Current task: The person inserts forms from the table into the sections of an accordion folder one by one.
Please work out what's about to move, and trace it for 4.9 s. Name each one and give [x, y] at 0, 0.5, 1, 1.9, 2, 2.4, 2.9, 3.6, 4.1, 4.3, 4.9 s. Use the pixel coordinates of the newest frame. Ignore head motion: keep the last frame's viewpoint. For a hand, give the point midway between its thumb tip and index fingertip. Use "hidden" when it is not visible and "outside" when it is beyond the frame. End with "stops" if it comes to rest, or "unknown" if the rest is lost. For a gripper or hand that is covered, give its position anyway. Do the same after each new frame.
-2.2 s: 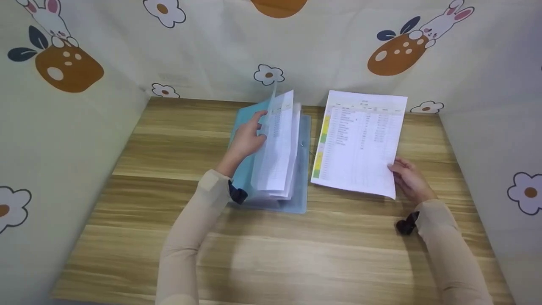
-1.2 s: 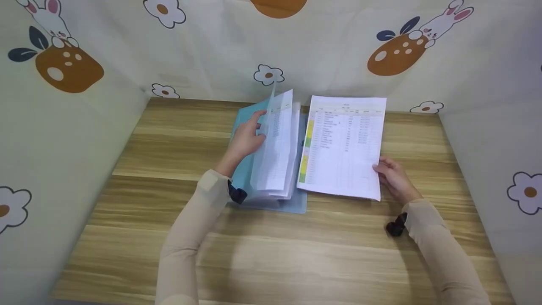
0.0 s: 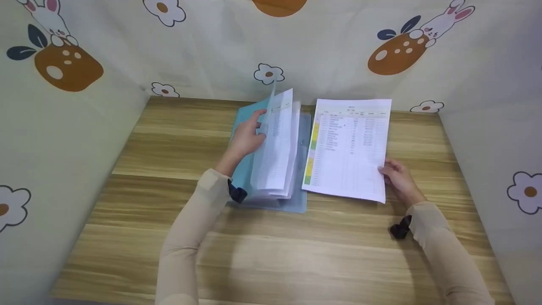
printed paper form with colored margin: [348, 149] [338, 149] [327, 153] [322, 152] [320, 152] [325, 156] [317, 152] [312, 154] [308, 155] stops
right hand: [374, 167] [365, 167] [355, 168] [350, 169] [349, 168] [352, 171] [345, 168] [329, 169] [317, 170] [313, 170] [306, 168]

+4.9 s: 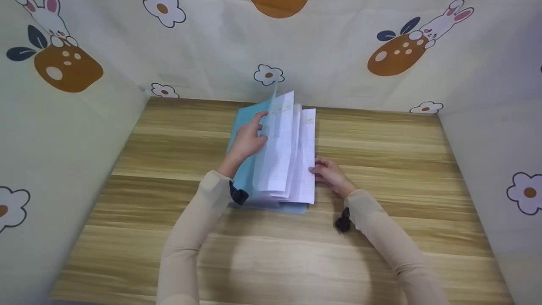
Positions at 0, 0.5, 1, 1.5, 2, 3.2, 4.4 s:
left hand: [263, 125] [262, 125] [264, 125] [263, 125] [264, 125] [265, 126] [278, 136]
right hand: [306, 169] [301, 168] [303, 166] [297, 163] [299, 160] [298, 159] [323, 156]

